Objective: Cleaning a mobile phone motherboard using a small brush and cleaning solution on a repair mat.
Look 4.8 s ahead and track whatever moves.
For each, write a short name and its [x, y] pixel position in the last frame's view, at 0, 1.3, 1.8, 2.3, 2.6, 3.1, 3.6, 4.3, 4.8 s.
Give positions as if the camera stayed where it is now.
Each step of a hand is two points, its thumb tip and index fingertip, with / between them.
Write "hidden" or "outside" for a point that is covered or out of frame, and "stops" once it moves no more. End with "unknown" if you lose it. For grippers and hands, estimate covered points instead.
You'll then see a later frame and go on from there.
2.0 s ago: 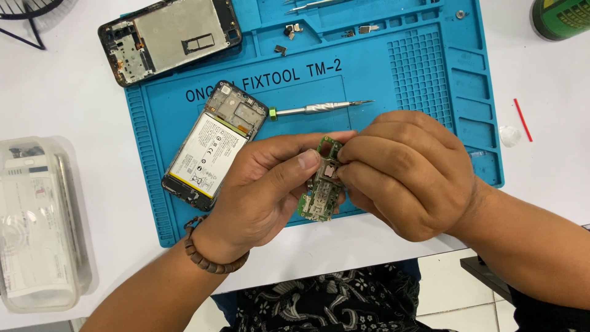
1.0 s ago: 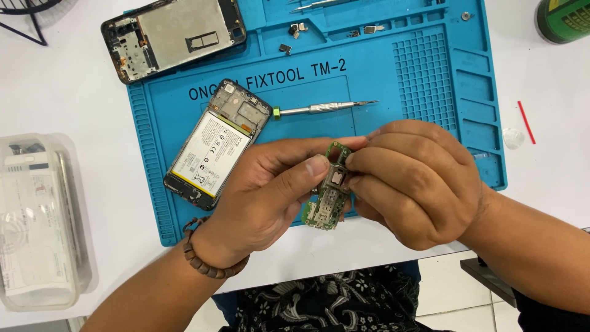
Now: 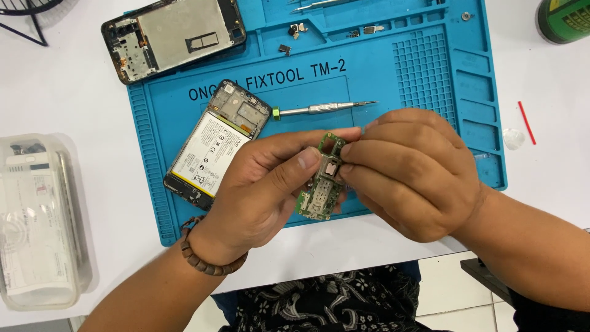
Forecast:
green phone motherboard: [324, 179] [327, 184] [326, 184] [323, 175] [321, 173] [319, 173] [312, 171] [313, 176] [311, 176]
small gray shielding foil: hidden hidden hidden [342, 169] hidden hidden hidden [327, 177] [327, 179]
left hand: [315, 155]/[349, 133] [313, 160]/[355, 137] [311, 157]/[352, 134] [307, 151]/[352, 125] [308, 152]/[347, 125] [310, 145]/[352, 134] [303, 142]/[346, 136] [304, 140]/[350, 143] [301, 137]/[349, 143]
right hand: [358, 174]/[344, 166] [355, 185]/[354, 175] [354, 186]/[356, 176] [349, 181]/[362, 167] [352, 163]/[342, 163] [345, 178]/[336, 166] [330, 176]/[327, 165] [345, 184]/[339, 177] [341, 184]/[339, 179]

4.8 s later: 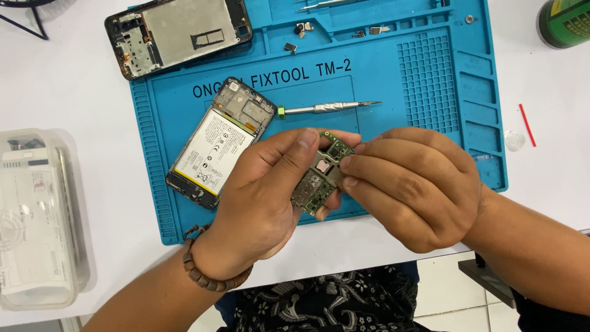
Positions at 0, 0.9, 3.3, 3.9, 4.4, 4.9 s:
green phone motherboard: [319, 174] [322, 180] [323, 157] [208, 164] [322, 167] [347, 185]
small gray shielding foil: [336, 177] [340, 182] outside hidden hidden hidden
left hand: [311, 135]/[357, 142] [315, 141]/[363, 147] [316, 127]/[353, 125] [187, 156]/[206, 116] [313, 162]/[332, 123] [338, 190]/[354, 137]
right hand: [350, 183]/[348, 178] [359, 186]/[359, 184] outside [542, 205]/[549, 209] [582, 268]/[588, 272] unknown

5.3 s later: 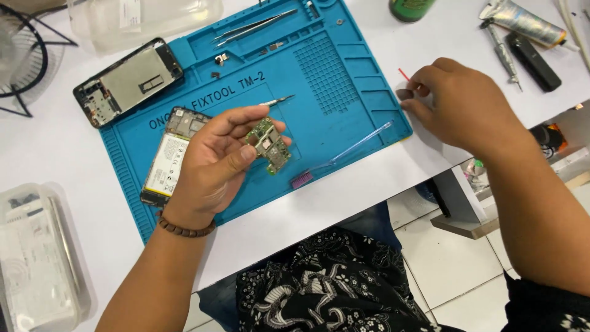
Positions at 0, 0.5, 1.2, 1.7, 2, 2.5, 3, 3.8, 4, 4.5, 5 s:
green phone motherboard: [268, 145] [257, 146] [262, 150] [257, 137] [227, 114] [240, 113] [244, 119] stops
thin metal pry pick: [405, 94] [414, 106] [425, 177] [339, 134] [224, 86] [251, 98] [252, 101] [250, 99] [250, 98] [248, 95] [249, 100]
left hand: [252, 150]/[265, 112] [236, 152]/[253, 109] [242, 159]/[259, 112] [255, 162]/[241, 111] [234, 145]/[204, 99] [250, 141]/[219, 108] [257, 145]/[228, 117] [259, 147]/[233, 120] stops
right hand: [406, 102]/[414, 91] [425, 113]/[425, 106] [433, 178]/[432, 179] [342, 139]/[342, 134] [244, 85]/[246, 93] [266, 109]/[268, 107] [262, 113]/[269, 113] [262, 110]/[267, 114] [262, 110]/[267, 114] [260, 104]/[264, 113] [260, 106]/[263, 118]

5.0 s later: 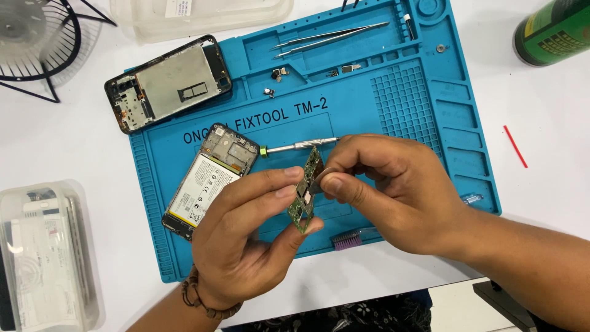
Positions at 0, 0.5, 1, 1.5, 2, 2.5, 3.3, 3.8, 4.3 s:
left hand: [313, 224]/[288, 198] [313, 224]/[289, 195] [313, 222]/[289, 193] [313, 223]/[290, 191] [313, 220]/[290, 189] [314, 220]/[293, 185] [310, 223]/[298, 172] [306, 222]/[299, 166] [304, 220]/[299, 163]

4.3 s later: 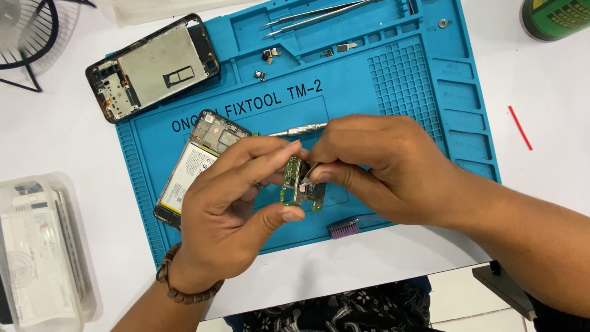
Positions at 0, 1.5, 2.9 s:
green phone motherboard: [301, 184] [304, 195] [304, 199]
thin metal pry pick: [309, 175] [306, 183] [306, 187]
left hand: [298, 210]/[292, 149] [293, 200]/[304, 149] [292, 196]/[310, 153]

